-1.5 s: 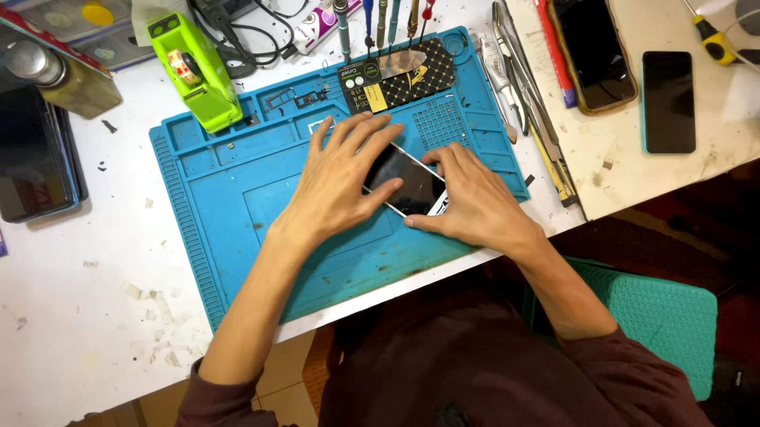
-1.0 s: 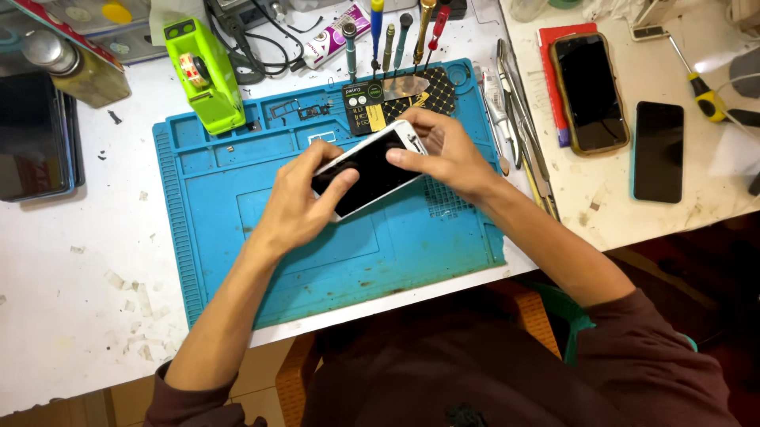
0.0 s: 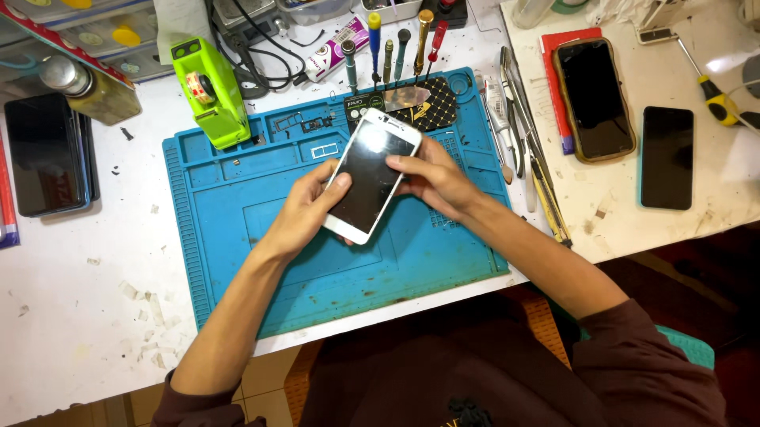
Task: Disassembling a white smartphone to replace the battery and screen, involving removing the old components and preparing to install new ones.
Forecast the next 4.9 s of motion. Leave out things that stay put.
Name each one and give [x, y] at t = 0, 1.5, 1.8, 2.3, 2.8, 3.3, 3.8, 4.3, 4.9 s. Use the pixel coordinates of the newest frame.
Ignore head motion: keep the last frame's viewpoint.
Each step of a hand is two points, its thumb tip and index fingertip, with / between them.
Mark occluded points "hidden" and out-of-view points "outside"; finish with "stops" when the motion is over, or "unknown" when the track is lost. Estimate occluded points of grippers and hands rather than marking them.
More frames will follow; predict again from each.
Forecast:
white smartphone: [372, 176] [406, 185] [408, 186] [401, 179] [407, 163] [410, 161] [406, 162] [400, 171] [380, 200]
metal pry blade with black handle: [387, 101] [387, 101] [393, 116] [349, 137] [349, 189] [351, 211] [351, 215] hidden hidden
left hand: [343, 176]/[364, 181] [354, 145]/[369, 119] [374, 123]/[372, 104] [351, 156]/[354, 115] [367, 186]/[376, 199] [370, 196]/[378, 219] [371, 201]/[376, 221] [366, 199]/[367, 212] [328, 179]/[333, 196]
right hand: [389, 164]/[376, 140] [422, 202]/[375, 177] [423, 206]/[374, 176] [423, 198]/[385, 170] [411, 196]/[390, 148] [397, 177]/[398, 139] [389, 181]/[395, 139] [385, 190]/[397, 145] [373, 223]/[376, 180]

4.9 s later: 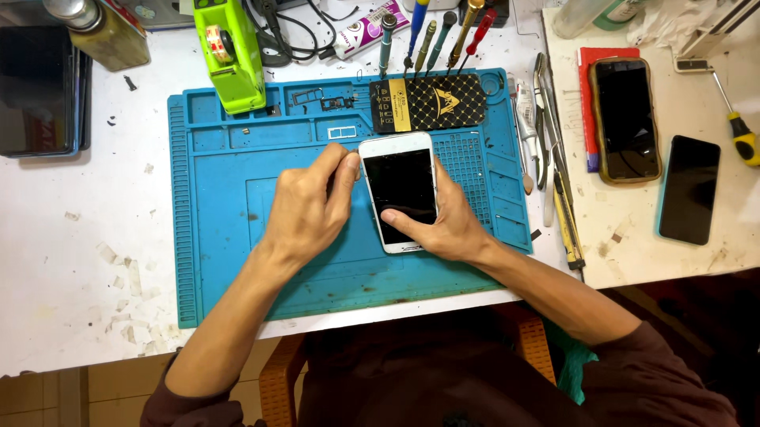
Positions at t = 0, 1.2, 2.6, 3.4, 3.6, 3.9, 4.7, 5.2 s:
white smartphone: [400, 191] [394, 202] [408, 214] [415, 211] [414, 208] [408, 202] [417, 211] [420, 224]
left hand: [350, 159]/[352, 178] [333, 172]/[326, 190] [338, 186]/[332, 202] [347, 182]/[343, 200] [335, 179]/[346, 182] [324, 179]/[342, 188] [325, 181]/[344, 191] [354, 186]/[359, 200]
right hand: [389, 214]/[399, 169] [392, 221]/[395, 191] [444, 198]/[376, 170] [445, 199]/[378, 162] [444, 202]/[377, 160] [430, 215]/[375, 187] [435, 200]/[376, 201] [418, 203]/[383, 235]

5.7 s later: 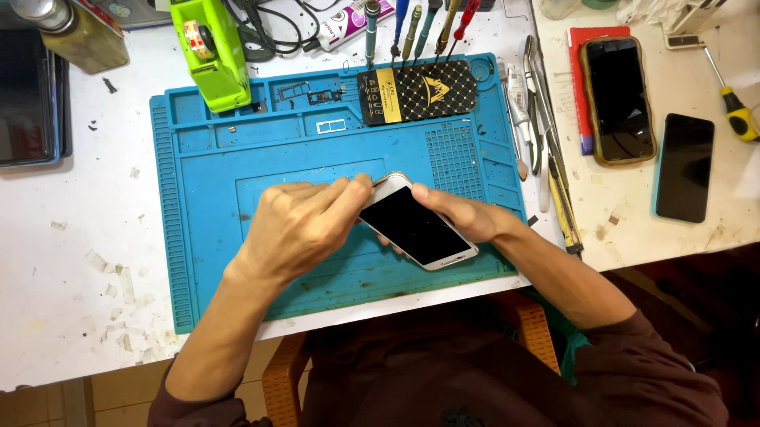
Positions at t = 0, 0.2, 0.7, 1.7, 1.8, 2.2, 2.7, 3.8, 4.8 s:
white smartphone: [417, 223] [409, 236] [406, 236] [411, 233] [411, 234] [410, 233] [418, 222] [388, 196] [385, 203]
metal pry blade with black handle: hidden hidden hidden hidden hidden hidden [352, 191] [255, 268] [255, 268]
left hand: [352, 181]/[361, 192] [345, 187]/[369, 196] [317, 196]/[339, 196] [319, 187]/[344, 188] [324, 190]/[346, 191] [314, 181]/[344, 184] [331, 160]/[326, 172] [366, 182]/[357, 148] [359, 191]/[358, 178]
right hand: [414, 195]/[378, 236] [394, 214]/[368, 237] [382, 204]/[382, 250] [379, 193]/[382, 242] [378, 190]/[381, 240] [383, 199]/[388, 249] [389, 196]/[381, 245] [391, 163]/[356, 186] [408, 135]/[380, 144]

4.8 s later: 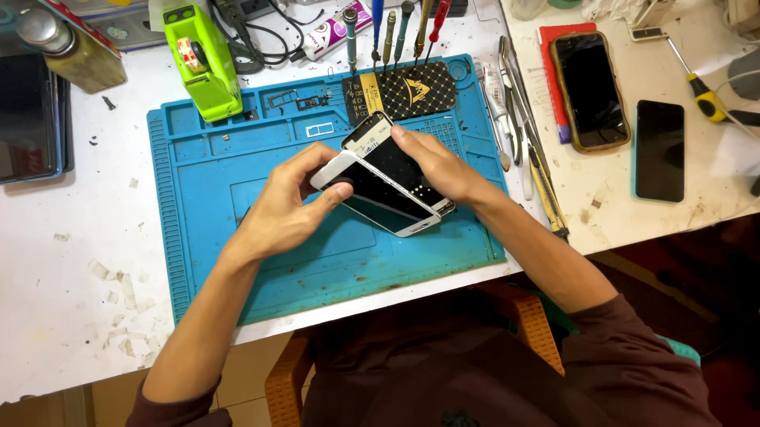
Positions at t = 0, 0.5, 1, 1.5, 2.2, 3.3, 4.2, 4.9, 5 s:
white smartphone: [374, 196] [334, 167] [334, 168] [356, 183] [367, 200] [371, 210] stops
phone back cover: [400, 165] [454, 156] [443, 171] stops
metal pry blade with black handle: [243, 218] [243, 218] [243, 218] [243, 218] hidden hidden [251, 212] [260, 186] [260, 186]
phone battery with white label: hidden hidden hidden [367, 179] [370, 208] [372, 215] stops
left hand: [348, 185]/[347, 173] [305, 146]/[307, 142] [312, 149]/[310, 143] [351, 184]/[366, 187] [340, 169]/[332, 130] [324, 176]/[321, 156] [261, 212]/[251, 182] [330, 197]/[328, 193] [332, 197]/[330, 193]
right hand: [392, 130]/[367, 142] [459, 128]/[451, 117] [460, 128]/[462, 144] [405, 135]/[380, 184] [370, 202]/[360, 190] [424, 219]/[414, 173] [367, 202]/[340, 157] [397, 192]/[374, 157] [401, 192]/[376, 159]

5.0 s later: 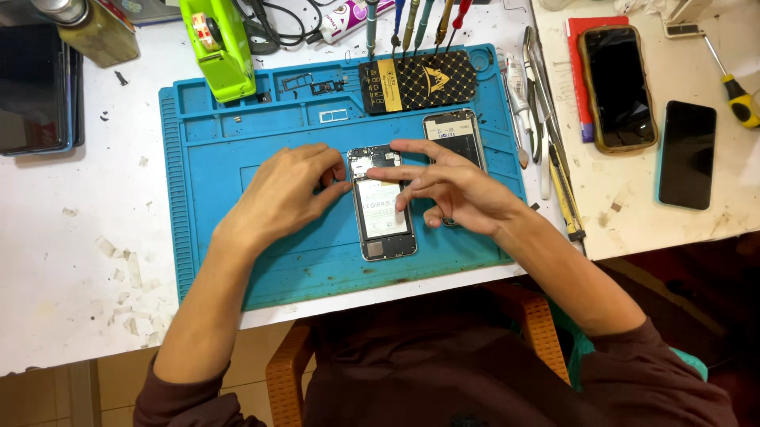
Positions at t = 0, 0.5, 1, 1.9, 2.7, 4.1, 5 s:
metal pry blade with black handle: [269, 171] [269, 171] [269, 171] [269, 171] [269, 171] [307, 228] [325, 238]
left hand: [341, 186]/[340, 182] [345, 188]/[343, 185] [344, 187]/[345, 187] [346, 186]/[344, 185] [347, 180]/[347, 182] [339, 187]/[311, 216] [345, 201]/[311, 211]
right hand: [414, 184]/[389, 149] [413, 196]/[385, 154] [415, 194]/[390, 156] [411, 182]/[397, 143] [407, 182]/[393, 152] [404, 239]/[377, 148] [405, 236]/[384, 148]

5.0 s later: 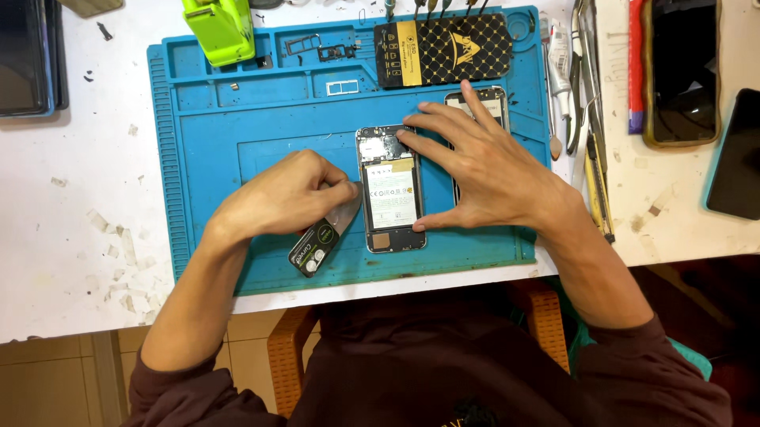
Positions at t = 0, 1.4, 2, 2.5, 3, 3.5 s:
metal pry blade with black handle: [327, 231] [347, 226] [329, 187] [312, 193] [306, 197] [302, 199]
phone battery with white label: [391, 195] [401, 202] [481, 149] [479, 161] stops
left hand: [351, 190]/[312, 201] [383, 188]/[346, 208] [353, 155]/[329, 184] [343, 159]/[298, 184] [331, 146]/[301, 174] [435, 205]/[420, 233]
right hand: [414, 233]/[397, 132] [402, 236]/[393, 145] [495, 183]/[492, 94] [515, 160]/[537, 177] [509, 191]/[526, 209] [502, 196]/[510, 214]

